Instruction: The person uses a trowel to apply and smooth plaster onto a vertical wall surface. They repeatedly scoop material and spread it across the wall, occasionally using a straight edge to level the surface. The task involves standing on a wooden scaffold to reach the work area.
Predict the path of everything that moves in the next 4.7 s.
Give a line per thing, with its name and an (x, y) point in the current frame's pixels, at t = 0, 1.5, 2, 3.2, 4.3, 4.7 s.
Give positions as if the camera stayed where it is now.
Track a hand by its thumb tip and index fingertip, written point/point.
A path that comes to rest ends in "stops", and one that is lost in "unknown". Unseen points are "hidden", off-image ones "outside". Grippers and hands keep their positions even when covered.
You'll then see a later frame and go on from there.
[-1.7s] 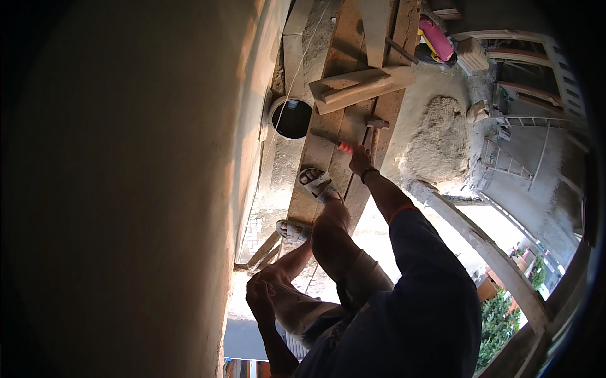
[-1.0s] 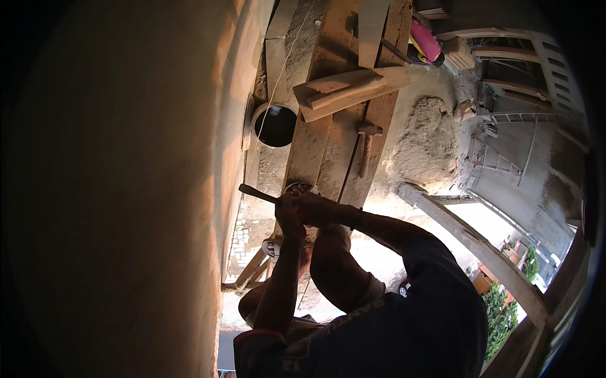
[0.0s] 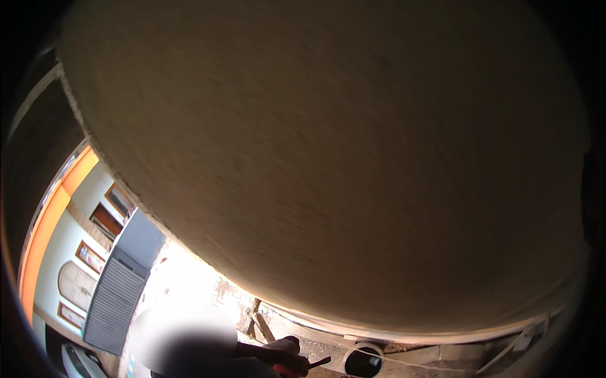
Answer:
steel chisel with orange grip and guard: (308, 367) (115, 242) (111, 260) (136, 267) (57, 86) (65, 82)
club hammer with wooden handle: hidden (227, 374) (277, 373) (129, 209) (31, 103) hidden
left hand: (319, 368)/(318, 366) (114, 234)/(121, 235) (107, 250)/(117, 253) (111, 254)/(114, 226) (52, 76)/(49, 78) (62, 78)/(59, 83)
right hand: (380, 359)/(383, 353) (228, 315)/(234, 305) (277, 365)/(286, 350) (134, 256)/(143, 258) (27, 144)/(42, 136) unknown

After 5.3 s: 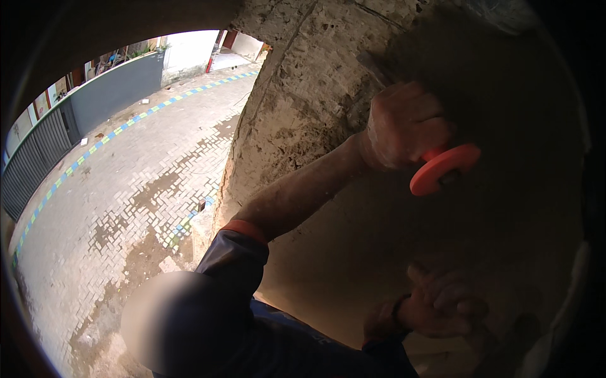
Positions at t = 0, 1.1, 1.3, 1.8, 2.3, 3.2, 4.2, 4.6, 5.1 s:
steel chisel with orange grip and guard: (405, 112) (405, 107) (410, 105) (400, 84) (394, 81) (355, 55) (380, 52) (376, 50) (373, 65)
club hammer with wooden handle: (487, 339) (475, 272) (480, 368) (477, 349) (436, 208) (424, 170) (456, 269) (443, 187) (454, 257)
left hand: (443, 151)/(432, 137) (436, 153)/(431, 139) (446, 139)/(437, 122) (444, 124)/(427, 111) (431, 113)/(420, 102) (397, 83)/(385, 66) (425, 77)/(412, 60) (416, 74)/(408, 61) (428, 112)/(408, 94)
right hand: (461, 323)/(456, 302) (454, 294)/(435, 265) (445, 362)/(457, 321) (449, 340)/(449, 295) (423, 250)/(415, 229) (405, 183)/(401, 182) (424, 264)/(421, 206) (456, 249)/(434, 208) (432, 272)/(413, 243)

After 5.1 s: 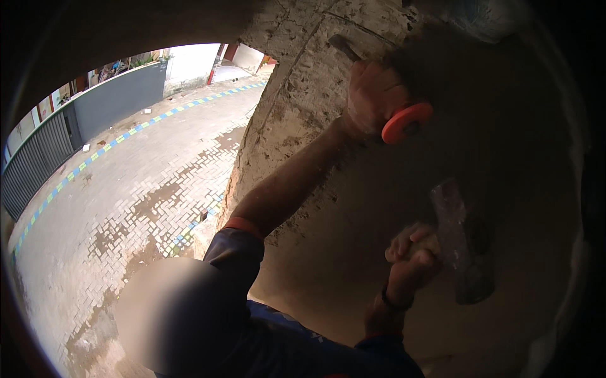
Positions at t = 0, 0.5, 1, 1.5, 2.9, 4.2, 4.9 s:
steel chisel with orange grip and guard: (372, 80) (373, 83) (351, 83) (371, 65) (372, 56) (398, 106) (391, 73)
club hammer with wooden handle: (448, 244) (475, 280) (415, 193) (479, 273) (433, 163) (465, 258) (461, 219)
left hand: (419, 120)/(402, 105) (420, 117)/(405, 106) (390, 107)/(380, 100) (410, 92)/(397, 86) (412, 78)/(399, 66) (431, 153)/(422, 147) (436, 114)/(426, 100)
right hand: (429, 256)/(411, 236) (447, 301)/(438, 253) (402, 207)/(389, 208) (450, 297)/(434, 240) (443, 238)/(429, 199) (441, 266)/(435, 235) (434, 222)/(428, 217)

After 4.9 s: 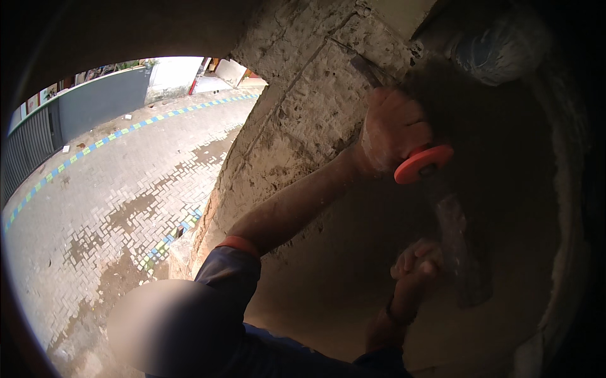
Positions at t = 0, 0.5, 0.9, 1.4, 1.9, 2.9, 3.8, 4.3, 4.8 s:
steel chisel with orange grip and guard: (391, 110) (403, 76) (395, 85) (384, 84) (360, 52) (316, 137) (348, 124) (326, 168) (352, 226)
club hammer with wooden handle: (450, 254) (485, 293) (451, 229) (489, 342) (418, 162) (376, 231) (423, 285) (389, 265) (417, 311)
left hand: (432, 154)/(423, 140) (445, 103)/(430, 85) (435, 108)/(428, 98) (426, 115)/(417, 98) (402, 82)/(397, 63) (362, 162)/(344, 155) (397, 167)/(375, 151) (374, 204)/(367, 193) (373, 262)/(372, 254)
right hand: (424, 260)/(417, 251) (458, 305)/(447, 265) (432, 235)/(417, 231) (463, 354)/(469, 294) (399, 178)/(398, 191) (368, 256)/(360, 240) (404, 303)/(390, 267) (376, 266)/(365, 269) (404, 315)/(390, 303)

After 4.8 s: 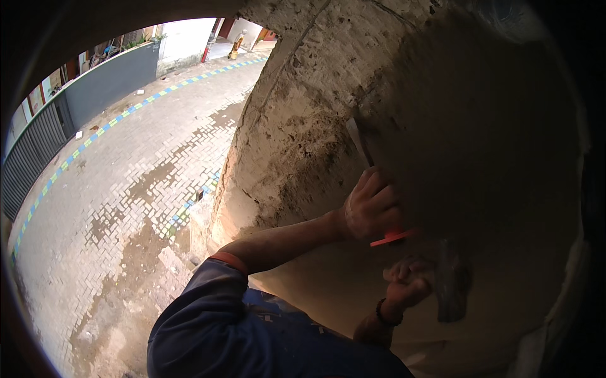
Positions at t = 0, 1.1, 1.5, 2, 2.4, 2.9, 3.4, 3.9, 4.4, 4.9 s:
steel chisel with orange grip and guard: (374, 180) (372, 176) (370, 168) (371, 179) (381, 186) (385, 180) (386, 180) (388, 177) (388, 177) (382, 192)
club hammer with wooden handle: (438, 278) (425, 350) (439, 352) (447, 340) (456, 329) (441, 321) (452, 331) (461, 352) (449, 349) (417, 296)
left hand: (395, 220)/(395, 210) (400, 219)/(392, 204) (400, 214)/(383, 201) (403, 223)/(391, 213) (401, 226)/(394, 220) (407, 222)/(402, 214) (410, 220)/(402, 215) (418, 219)/(405, 209) (419, 221)/(406, 207) (405, 227)/(404, 220)
right hand: (425, 281)/(411, 267) (420, 337)/(411, 317) (410, 313)/(408, 291) (429, 343)/(424, 312) (437, 340)/(433, 309) (430, 328)/(425, 305) (435, 329)/(423, 308) (442, 342)/(437, 322) (430, 325)/(422, 309) (399, 287)/(394, 285)

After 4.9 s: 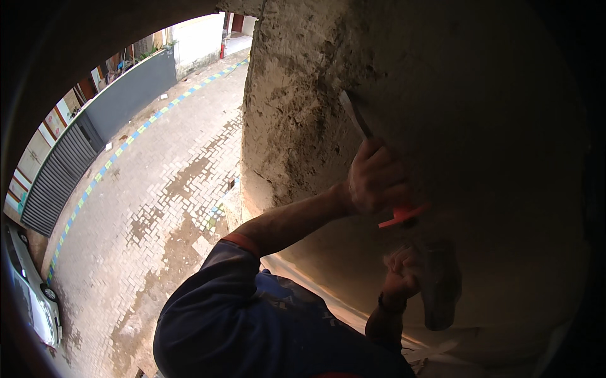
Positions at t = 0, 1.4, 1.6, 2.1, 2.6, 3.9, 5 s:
steel chisel with orange grip and guard: (375, 153) (371, 113) (369, 117) (358, 109) (309, 103) (371, 120) (373, 108)
club hammer with wooden handle: (429, 279) (466, 304) (430, 225) (435, 231) (375, 215) (429, 243) (430, 277)
left hand: (408, 193)/(404, 184) (423, 153)/(410, 135) (422, 155)/(406, 137) (412, 137)/(392, 127) (365, 126)/(348, 114) (416, 164)/(403, 155) (417, 156)/(407, 137)
right hand: (408, 266)/(402, 264) (448, 272)/(424, 257) (425, 243)/(398, 238) (425, 243)/(403, 239) (367, 228)/(359, 232) (412, 248)/(396, 243) (399, 261)/(390, 254)

